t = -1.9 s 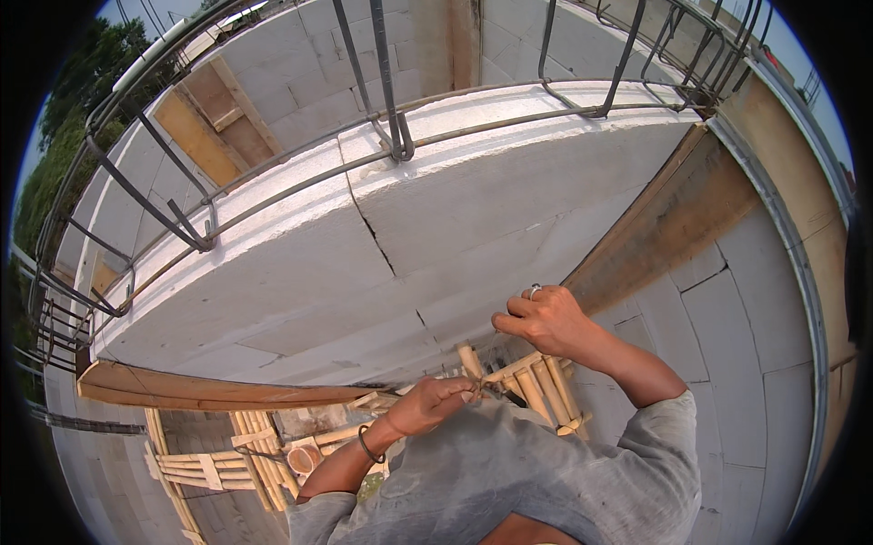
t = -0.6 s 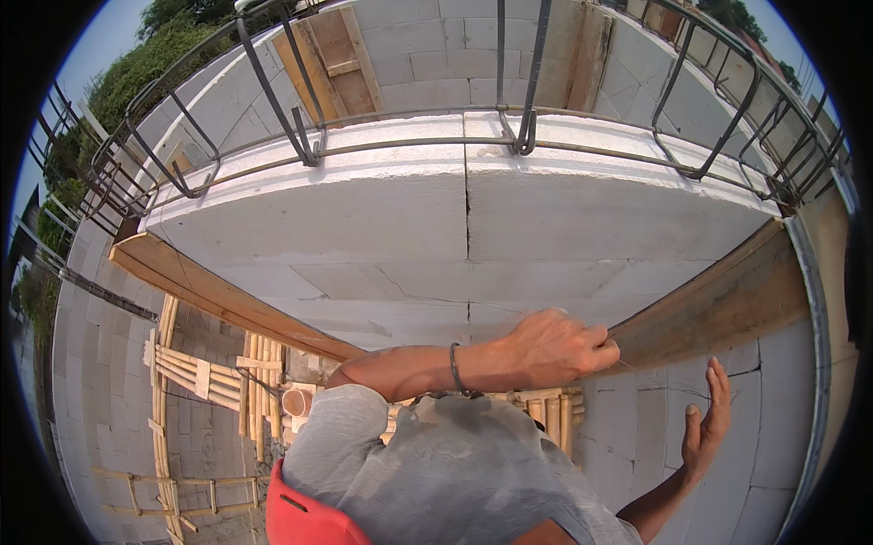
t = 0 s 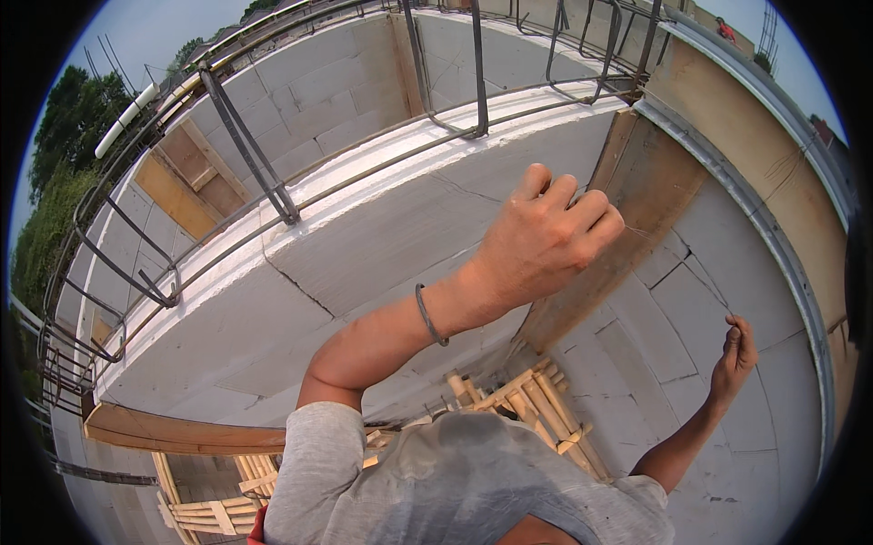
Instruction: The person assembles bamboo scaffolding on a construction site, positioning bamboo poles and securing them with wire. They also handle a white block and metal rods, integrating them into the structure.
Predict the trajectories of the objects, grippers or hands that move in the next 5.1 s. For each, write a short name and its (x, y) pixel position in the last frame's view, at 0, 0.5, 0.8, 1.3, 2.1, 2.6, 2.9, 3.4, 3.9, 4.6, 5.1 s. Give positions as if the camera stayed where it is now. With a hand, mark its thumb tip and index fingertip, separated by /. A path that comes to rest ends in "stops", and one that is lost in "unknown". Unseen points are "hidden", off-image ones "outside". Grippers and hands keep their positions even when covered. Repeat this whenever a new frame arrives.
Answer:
thin tie wire strand: (644, 234) (678, 202) (678, 198) (685, 213) (514, 111) (518, 106) (538, 136) (526, 152) (449, 264) hidden hidden
left hand: (586, 223)/(591, 223) (611, 176)/(625, 176) (603, 176)/(618, 175) (628, 200)/(638, 197) (369, 72)/(377, 68) (446, 99)/(465, 94) (470, 125)/(462, 128) (420, 103)/(413, 99) (387, 431)/(378, 408) (325, 531)/(327, 531) outside
right hand: (734, 327)/(728, 321) (750, 326)/(747, 317) (756, 314)/(753, 305) (758, 322)/(756, 313) (572, 167)/(568, 154) (542, 128)/(543, 121) (531, 205)/(533, 201) (551, 255)/(564, 234) (390, 434)/(390, 427) (325, 518)/(327, 510) (296, 501)/(300, 498)

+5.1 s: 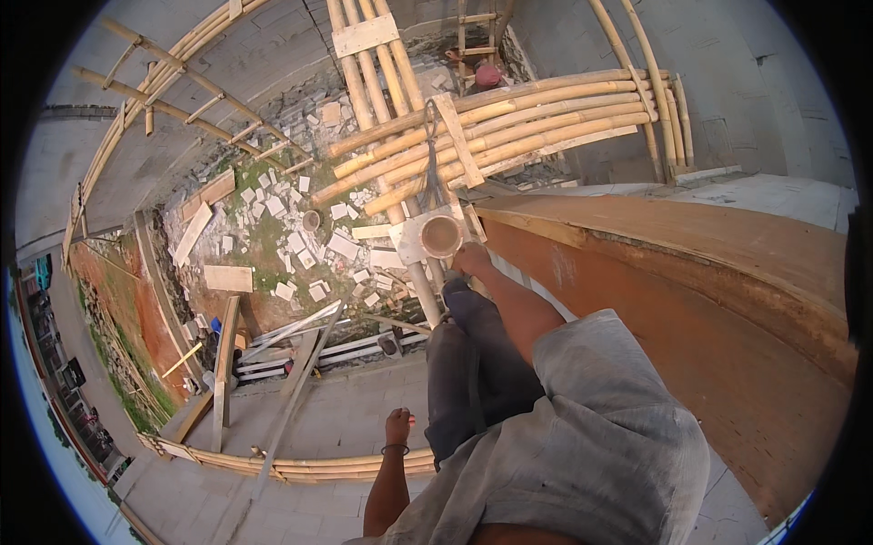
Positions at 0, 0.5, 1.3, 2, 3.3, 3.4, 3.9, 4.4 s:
looped bundle of tie wire: (432, 157) (432, 157) (389, 146) (406, 170) (424, 155) stops
thin tie wire strand: hidden hidden hidden hidden (429, 227) (411, 250) (366, 336) (425, 453)
left hand: (406, 408)/(411, 414) (437, 329)/(428, 324) (379, 127)/(384, 129) (389, 175)/(385, 176) (418, 209)/(438, 218) (383, 217)/(403, 220) (292, 336)/(305, 329) (411, 489)/(423, 479)
right hand: (457, 255)/(460, 257) (454, 206)/(455, 207) (410, 176)/(409, 163) (418, 154)/(420, 148) (432, 250)/(444, 248) (421, 285)/(427, 279) (434, 347)/(430, 341) (435, 437)/(425, 414)

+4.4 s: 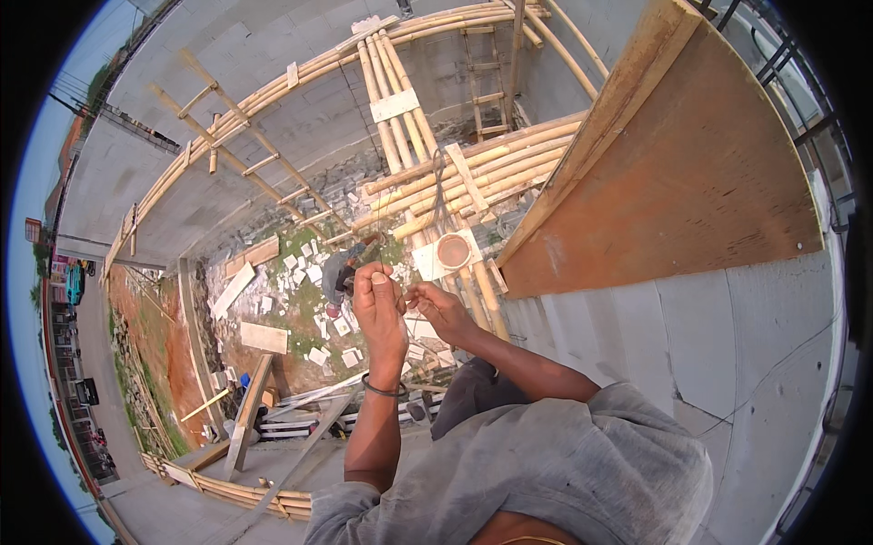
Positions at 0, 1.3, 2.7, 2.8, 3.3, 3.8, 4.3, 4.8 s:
thin tie wire strand: (402, 289) (550, 438) (585, 443) (583, 437) (592, 439) (595, 434) (600, 428) (617, 419)
left hand: (379, 272)/(391, 272) (534, 439)/(536, 447) (566, 437)/(569, 438) (573, 437)/(573, 434) (583, 439)/(586, 435) (582, 433)/(581, 427) (579, 429)/(583, 423) (570, 414)/(574, 405)
right hand: (417, 304)/(411, 289) (565, 441)/(569, 433) (602, 453)/(610, 447) (587, 448)/(590, 441) (592, 447)/(589, 451) (599, 447)/(605, 447) (598, 443)/(599, 444) (655, 435)/(641, 446)

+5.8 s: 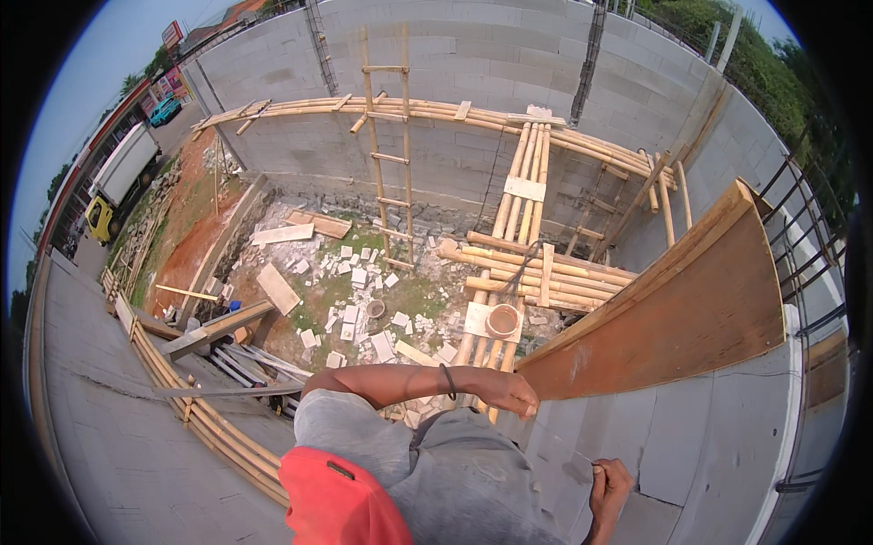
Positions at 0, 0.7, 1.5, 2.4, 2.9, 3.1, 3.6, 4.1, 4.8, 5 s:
thin tie wire strand: (566, 443) (570, 449) (582, 421) (562, 436) (568, 422) (583, 439) (580, 443) (572, 451) (606, 442) (576, 426)
left hand: (529, 415)/(518, 414) (504, 436)/(505, 435) (523, 398)/(531, 392) (492, 378)/(499, 376) (502, 344)/(505, 339) (510, 364)/(499, 358) (485, 384)/(485, 378) (472, 398)/(474, 392) (535, 344)/(545, 348) (552, 298)/(566, 300)
right hand: (596, 466)/(596, 467) (611, 462)/(613, 460) (626, 457)/(626, 455) (608, 479)/(605, 481) (620, 501)/(616, 503) (650, 505)/(648, 501) (645, 488)/(645, 489) (656, 486)/(654, 492) (657, 509)/(658, 505) (547, 535)/(542, 536)

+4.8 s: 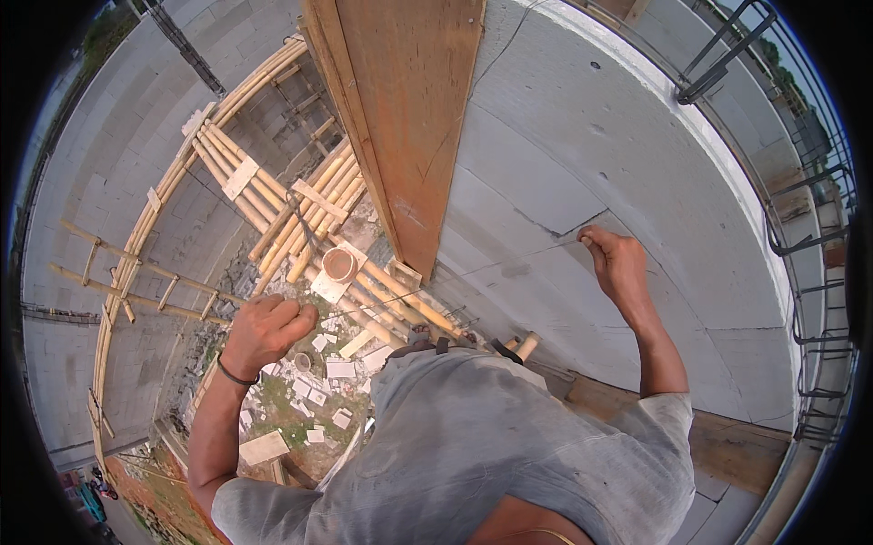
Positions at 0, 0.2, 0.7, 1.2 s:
thin tie wire strand: (450, 279) (416, 302) (422, 301) (410, 286)
left hand: (300, 316)/(306, 310) (271, 269)/(277, 257) (293, 255)/(289, 251) (268, 226)/(255, 222)
right hand: (585, 239)/(582, 234) (537, 369)/(538, 369) (545, 362)/(545, 369) (538, 363)/(534, 366)

